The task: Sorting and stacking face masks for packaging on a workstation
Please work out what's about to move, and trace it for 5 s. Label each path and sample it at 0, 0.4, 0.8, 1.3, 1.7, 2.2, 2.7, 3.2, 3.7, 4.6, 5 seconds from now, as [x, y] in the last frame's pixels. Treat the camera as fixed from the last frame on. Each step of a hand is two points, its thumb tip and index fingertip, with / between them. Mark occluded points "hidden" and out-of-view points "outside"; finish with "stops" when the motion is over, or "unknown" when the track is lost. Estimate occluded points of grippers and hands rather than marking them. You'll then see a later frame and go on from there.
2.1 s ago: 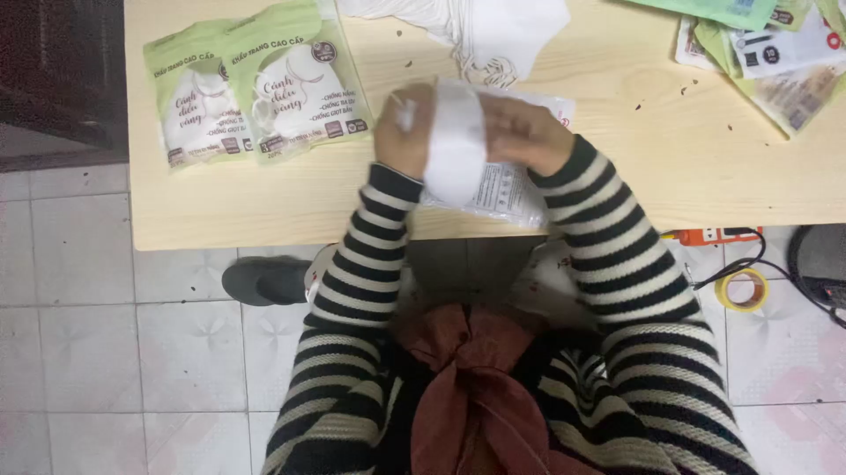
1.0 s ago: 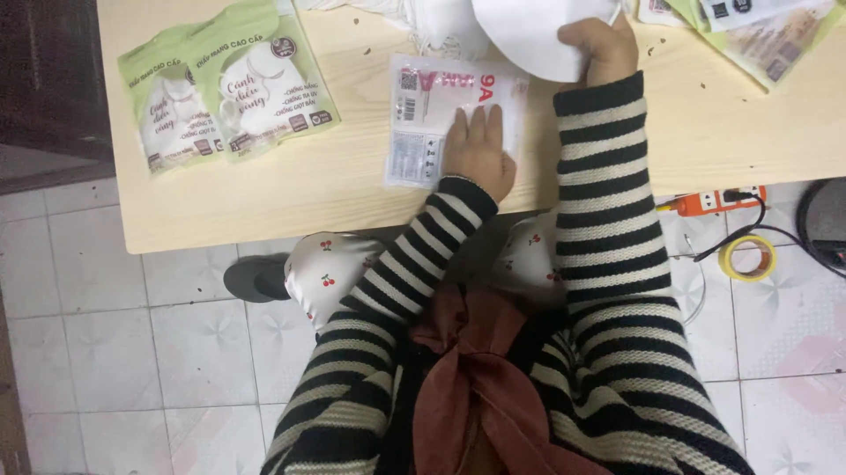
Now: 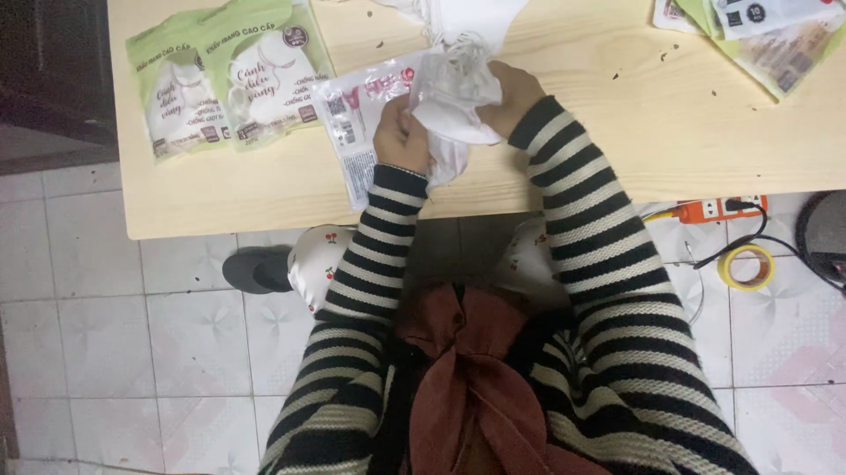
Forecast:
white 9A mask pouch: [370, 129] [370, 123] [391, 112] [429, 138] [395, 152] [161, 74] [167, 103] stops
stack of white masks: hidden hidden hidden hidden hidden hidden hidden hidden [452, 64] [412, 95] [388, 81]
single white mask: hidden hidden hidden hidden hidden hidden hidden hidden hidden [498, 6] [483, 26]
left hand: [414, 113]/[414, 98] [414, 112]/[401, 79] [444, 118]/[439, 76] [424, 139]/[395, 106] [374, 163]/[359, 138] [159, 103]/[180, 92] [245, 92]/[229, 84] [390, 66]/[400, 62] [392, 71]/[382, 49] [375, 74]/[381, 59] [355, 72]/[368, 54]
right hand: [480, 107]/[476, 88] [474, 121]/[468, 84] [447, 137]/[442, 123] [442, 138]/[439, 125] [428, 132]/[424, 117] [450, 115]/[448, 108] [494, 28]/[495, 15] [526, 19]/outside [492, 38]/[506, 36] [525, 4]/[530, 10] outside

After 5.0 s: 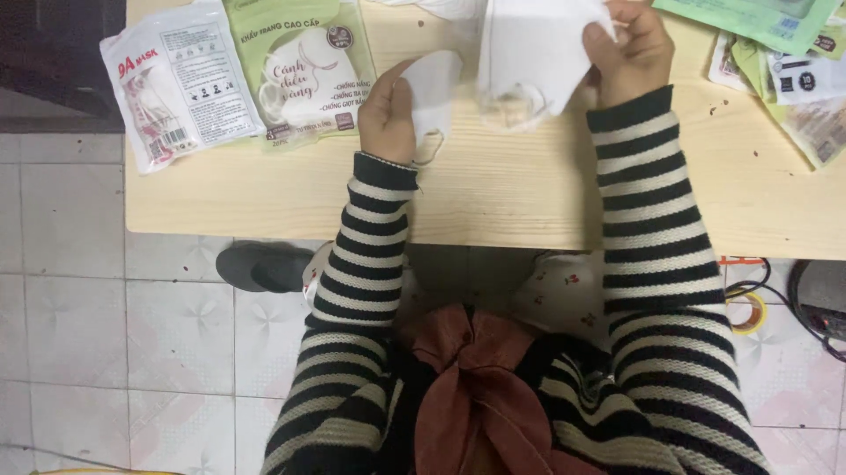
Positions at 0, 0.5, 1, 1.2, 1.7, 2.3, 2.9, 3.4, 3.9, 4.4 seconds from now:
stack of white masks: [431, 95] [474, 106] [471, 107] [446, 110] [464, 113] [461, 112] [466, 116] [452, 110] [473, 110] [467, 113]
small pile of white masks: [556, 53] [556, 53] [556, 53] [556, 53] [556, 53] [516, 24] [543, 67] [524, 51] stops
single white mask: [542, 53] [482, 101] [476, 99] [516, 70] [469, 106] hidden hidden hidden hidden hidden
single white mask: hidden hidden hidden hidden hidden hidden hidden [542, 62] [481, 105] hidden
left hand: [399, 82]/[414, 64] [415, 82]/[432, 61] [420, 84]/[436, 65] [414, 80]/[431, 63] [434, 91]/[436, 65] [425, 89]/[430, 66] [430, 89]/[439, 69] [421, 85]/[429, 65] [425, 81]/[435, 61] [434, 93]/[437, 68]
right hand: [586, 26]/[605, 16] [518, 72]/[527, 69] [521, 64]/[519, 59] [565, 39]/[568, 45] [508, 68]/[512, 75] [565, 8]/outside [598, 59]/[604, 81] [584, 41]/[589, 44] [517, 78]/[524, 85] [553, 70]/[588, 24]

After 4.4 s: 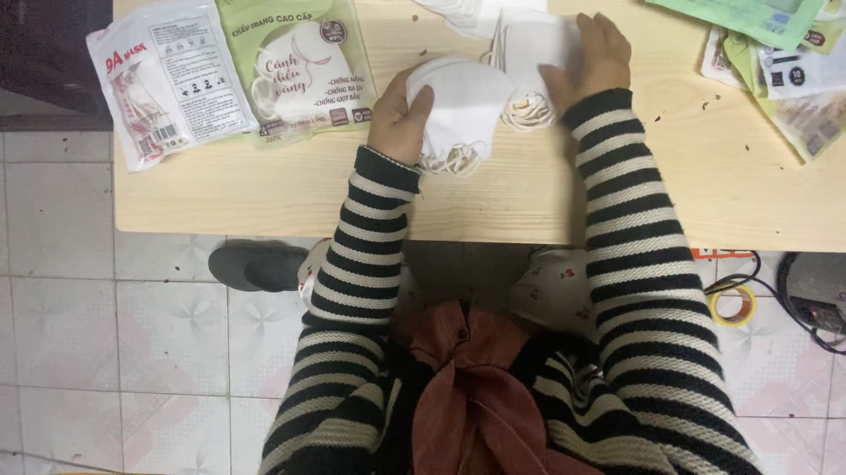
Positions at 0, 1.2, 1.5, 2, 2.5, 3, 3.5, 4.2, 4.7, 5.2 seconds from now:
stack of white masks: [461, 108] [473, 111] [471, 118] [446, 116] [468, 116] [460, 116] [467, 117] [461, 117] [459, 117] [453, 114]
single white mask: hidden [486, 104] [481, 110] [495, 81] [477, 116] hidden hidden hidden hidden hidden
left hand: [427, 89]/[430, 63] [422, 80]/[437, 64] [430, 83]/[448, 68] [420, 81]/[433, 61] [420, 76]/[440, 64] [429, 95]/[433, 63] [431, 98]/[408, 40] [431, 103]/[447, 88] [431, 105]/[448, 91] [431, 91]/[437, 82]
right hand: [546, 66]/[581, 19] [505, 77]/[511, 66] [497, 85]/[505, 74] [537, 43]/[532, 45] [498, 77]/[496, 78] [536, 64]/[566, 25] [535, 76]/[586, 11] [575, 47]/[576, 38] [542, 71]/[570, 27] [579, 29]/[581, 26]

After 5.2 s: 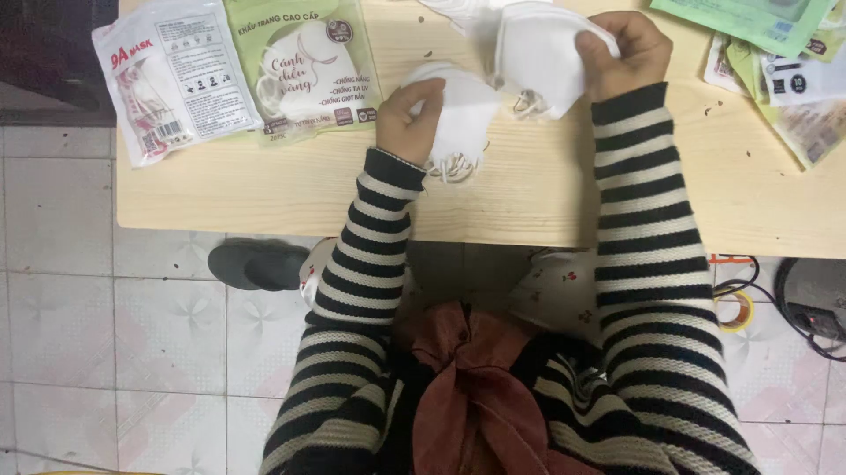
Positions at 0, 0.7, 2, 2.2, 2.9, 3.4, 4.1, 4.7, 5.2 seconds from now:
stack of white masks: [459, 116] [477, 121] [493, 137] [485, 136] [480, 118] [483, 122] [465, 125] [468, 118] [447, 82]
single white mask: [549, 55] [484, 108] hidden hidden hidden hidden hidden hidden hidden
single white mask: hidden hidden hidden hidden hidden hidden [536, 57] [468, 91] hidden
left hand: [437, 93]/[443, 84] [437, 80]/[455, 78] [467, 102]/[477, 107] [458, 100]/[462, 93] [437, 79]/[456, 74] [440, 85]/[452, 72] [426, 82]/[437, 67] [430, 84]/[438, 66] [398, 66]/[404, 46]
right hand: [585, 33]/[587, 30] [510, 72]/[515, 64] [542, 71]/[588, 19] [577, 51]/[578, 33] [522, 70]/[534, 73] [544, 62]/[592, 12] [570, 40]/[573, 43] [526, 56]/[530, 61] unknown

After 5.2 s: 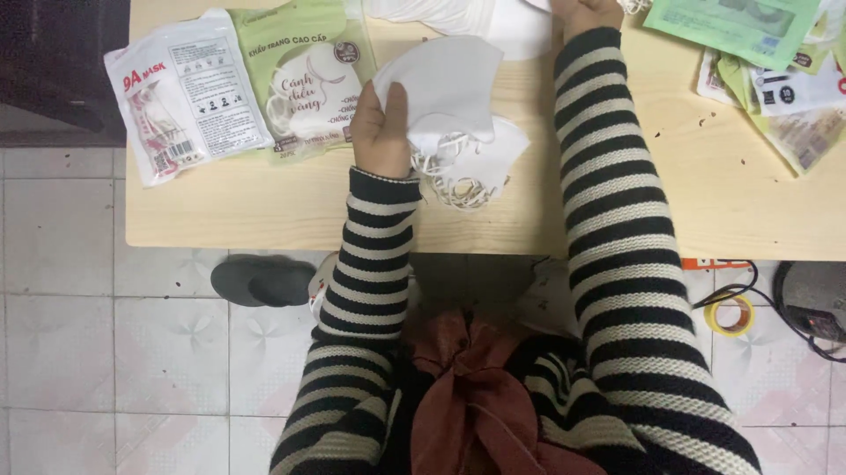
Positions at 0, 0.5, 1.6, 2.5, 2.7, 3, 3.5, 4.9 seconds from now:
stack of white masks: [443, 99] [441, 99] [478, 141] [467, 142] [476, 145] [476, 153] [478, 149] [485, 152]
bunch of white masks with tangled loops: hidden [587, 75] [556, 90] stops
single white mask: hidden hidden hidden [547, 129] [502, 148] [492, 153] hidden hidden
left hand: [396, 84]/[401, 66] [393, 84]/[402, 68] [447, 110]/[456, 94] [445, 110]/[457, 97] [449, 111]/[463, 99] [461, 122]/[473, 107] [453, 120]/[462, 100] [452, 117]/[466, 113]

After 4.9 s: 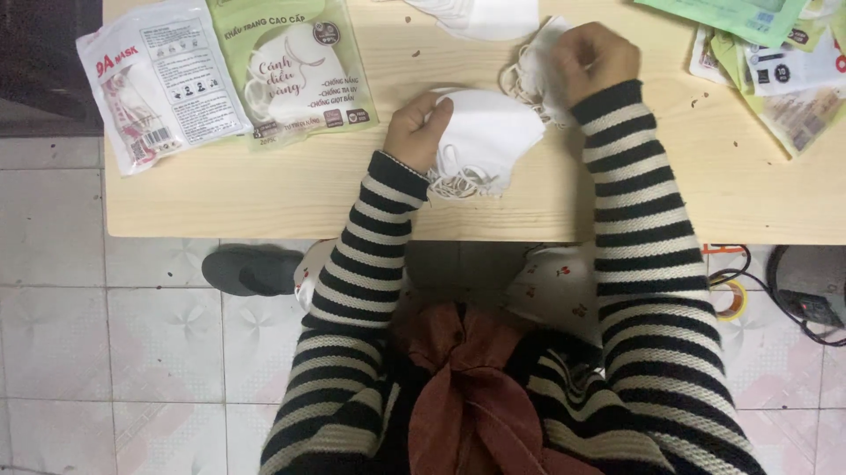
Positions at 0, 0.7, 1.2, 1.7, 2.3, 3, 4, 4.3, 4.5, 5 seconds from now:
single white mask: hidden hidden hidden hidden hidden hidden [555, 64] [560, 59] [558, 52] [498, 130]
left hand: [448, 101]/[462, 97] [437, 100]/[452, 83] [435, 90]/[452, 82] [437, 98]/[453, 89] [444, 97]/[466, 88] [447, 99]/[465, 83] [446, 106]/[463, 105] [445, 105]/[463, 106] [442, 104]/[459, 97] [450, 101]/[469, 98]
right hand: [554, 53]/[560, 49] [557, 72]/[597, 33] [558, 73]/[588, 34] [585, 46]/[581, 33] [500, 92]/[507, 88] [557, 52]/[591, 27] [582, 54]/[590, 46] [595, 31]/[594, 43] [599, 12]/[603, 22] [495, 94]/[505, 90]

